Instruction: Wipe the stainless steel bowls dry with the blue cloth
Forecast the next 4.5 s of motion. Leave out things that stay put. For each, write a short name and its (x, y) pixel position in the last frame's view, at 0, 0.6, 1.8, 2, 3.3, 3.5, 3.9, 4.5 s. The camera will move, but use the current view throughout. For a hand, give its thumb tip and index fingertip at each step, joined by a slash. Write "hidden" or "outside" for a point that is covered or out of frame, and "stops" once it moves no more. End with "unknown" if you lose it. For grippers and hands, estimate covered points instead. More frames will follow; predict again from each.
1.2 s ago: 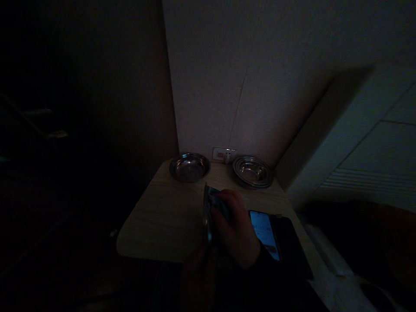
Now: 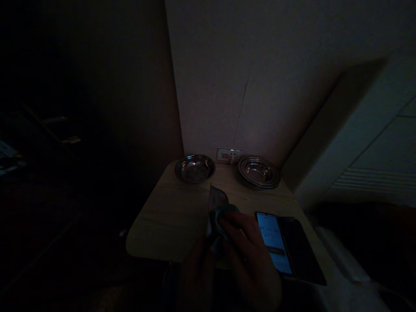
stainless steel bowl: (219, 218) (218, 220) (214, 218) (215, 218) (216, 222) (212, 219) (212, 220) (207, 221)
blue cloth: (222, 225) (221, 223) (221, 227) (226, 213) (221, 227) (220, 208) (216, 208) (229, 221)
left hand: (209, 248)/(208, 237) (216, 251)/(215, 242) (209, 257)/(209, 245) (217, 250)/(215, 241) (216, 252)/(214, 242) (216, 251)/(215, 244) (214, 246)/(214, 240) (198, 254)/(198, 246)
right hand: (227, 241)/(217, 220) (221, 232)/(211, 215) (225, 235)/(220, 215) (223, 215)/(220, 200) (220, 221)/(219, 203) (222, 217)/(219, 207) (217, 214)/(216, 203) (233, 196)/(228, 196)

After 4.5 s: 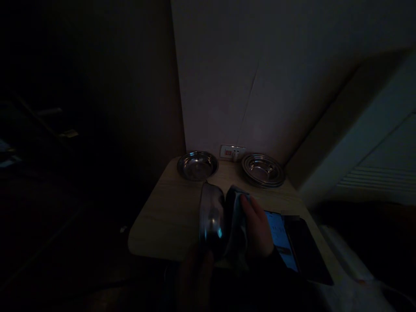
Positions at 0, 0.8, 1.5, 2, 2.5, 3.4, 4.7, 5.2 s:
blue cloth: (237, 221) (230, 232) (226, 222) (228, 212) (222, 207) (219, 188) (238, 224) (231, 230)
left hand: (204, 255)/(203, 246) (215, 255)/(210, 247) (218, 246)/(216, 238) (223, 249)/(219, 239) (220, 248)/(215, 242) (225, 254)/(219, 248) (192, 251)/(188, 236) unknown
right hand: (241, 195)/(234, 195) (231, 235)/(233, 208) (226, 219)/(228, 192) (227, 220)/(231, 192) (221, 220)/(223, 192) (214, 189)/(208, 181) (247, 222)/(244, 214) (237, 235)/(233, 215)

